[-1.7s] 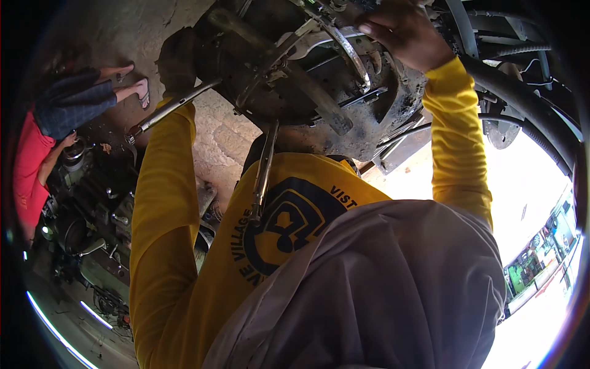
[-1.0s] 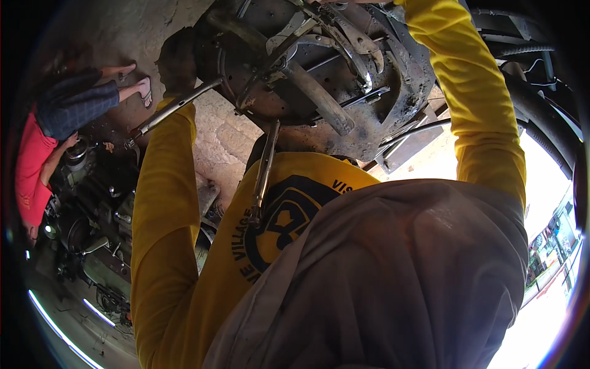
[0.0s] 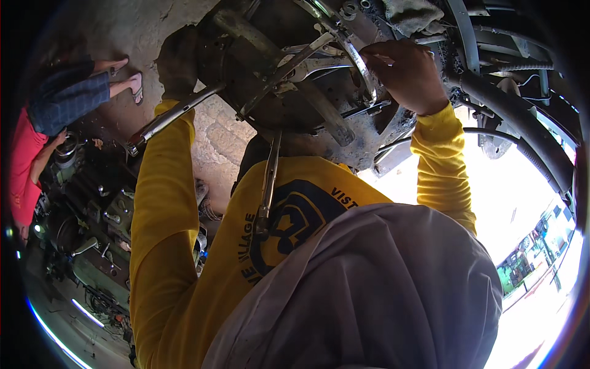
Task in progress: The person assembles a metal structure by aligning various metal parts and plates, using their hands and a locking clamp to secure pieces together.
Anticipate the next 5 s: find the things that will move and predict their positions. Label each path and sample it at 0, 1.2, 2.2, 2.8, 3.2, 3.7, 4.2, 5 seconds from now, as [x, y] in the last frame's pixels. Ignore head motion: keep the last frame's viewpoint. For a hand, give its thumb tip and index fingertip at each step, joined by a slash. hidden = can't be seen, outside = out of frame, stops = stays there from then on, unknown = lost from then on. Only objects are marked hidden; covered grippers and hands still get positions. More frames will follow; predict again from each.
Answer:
silver open-end wrench: [329, 64] [289, 27] [345, 41] [293, 25] [297, 32] [375, 61] [363, 46] [393, 45]
dirty grey work glove: [178, 61] [175, 60] [177, 56] [174, 58] [172, 61] [180, 56] [164, 66] [131, 245]
left hand: [190, 36]/[190, 28] [189, 36]/[188, 29] [186, 44]/[187, 27] [187, 38]/[186, 28] [189, 40]/[192, 29] [194, 32]/[187, 28] [169, 45]/[167, 40] [147, 310]/[153, 309]
right hand: [365, 56]/[369, 53] outside [387, 44]/[389, 36] outside outside [405, 67]/[405, 62] [396, 64]/[401, 53] [179, 278]/[154, 261]

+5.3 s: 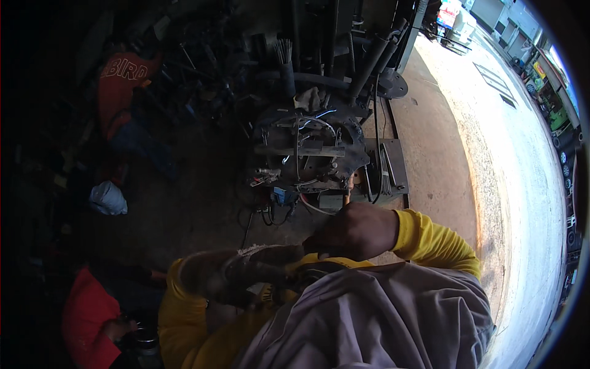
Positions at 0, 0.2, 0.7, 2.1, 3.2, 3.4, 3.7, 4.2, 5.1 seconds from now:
dirty grey work glove: [247, 269] [264, 244] [255, 270] [182, 28] [287, 112] stops
left hand: [271, 307]/[297, 278] [292, 246]/[301, 224] [237, 294]/[251, 266] [204, 46]/[202, 47] [297, 147]/[307, 145] [301, 150]/[311, 150] stops
right hand: [332, 256]/[308, 243] [313, 233]/[294, 206] [347, 260]/[323, 252] [368, 230]/[367, 230] [330, 266]/[332, 269] [329, 264]/[331, 267] [328, 264]/[328, 266] [329, 261]/[330, 264] [328, 258]/[330, 260]

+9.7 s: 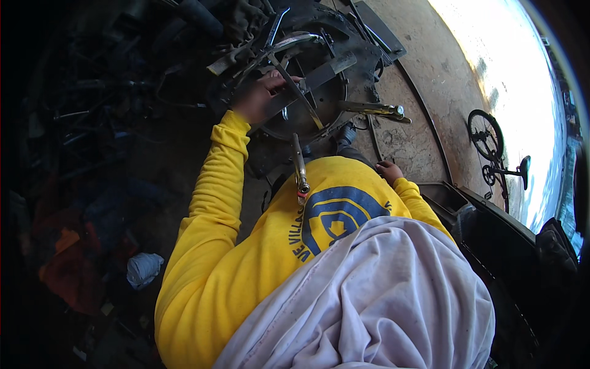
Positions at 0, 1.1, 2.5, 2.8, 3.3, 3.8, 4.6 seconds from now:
right hand: [376, 166]/[377, 165] [377, 165]/[378, 165] [381, 180]/[381, 179] [384, 189]/[386, 188] stops

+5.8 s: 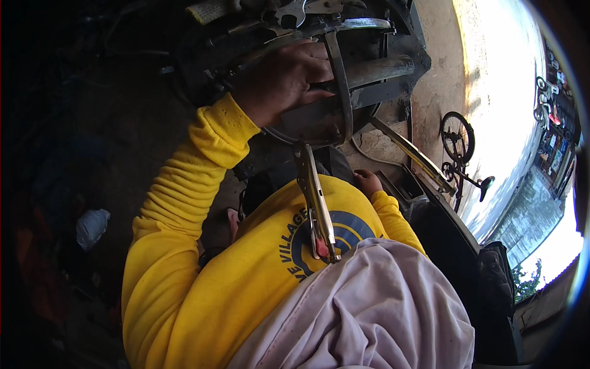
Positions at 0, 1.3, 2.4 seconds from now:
left hand: [319, 90]/[338, 77] [213, 131]/[193, 128] [233, 130]/[214, 132]
right hand: [355, 174]/[355, 171] [370, 74]/[344, 66] [332, 82]/[307, 79]

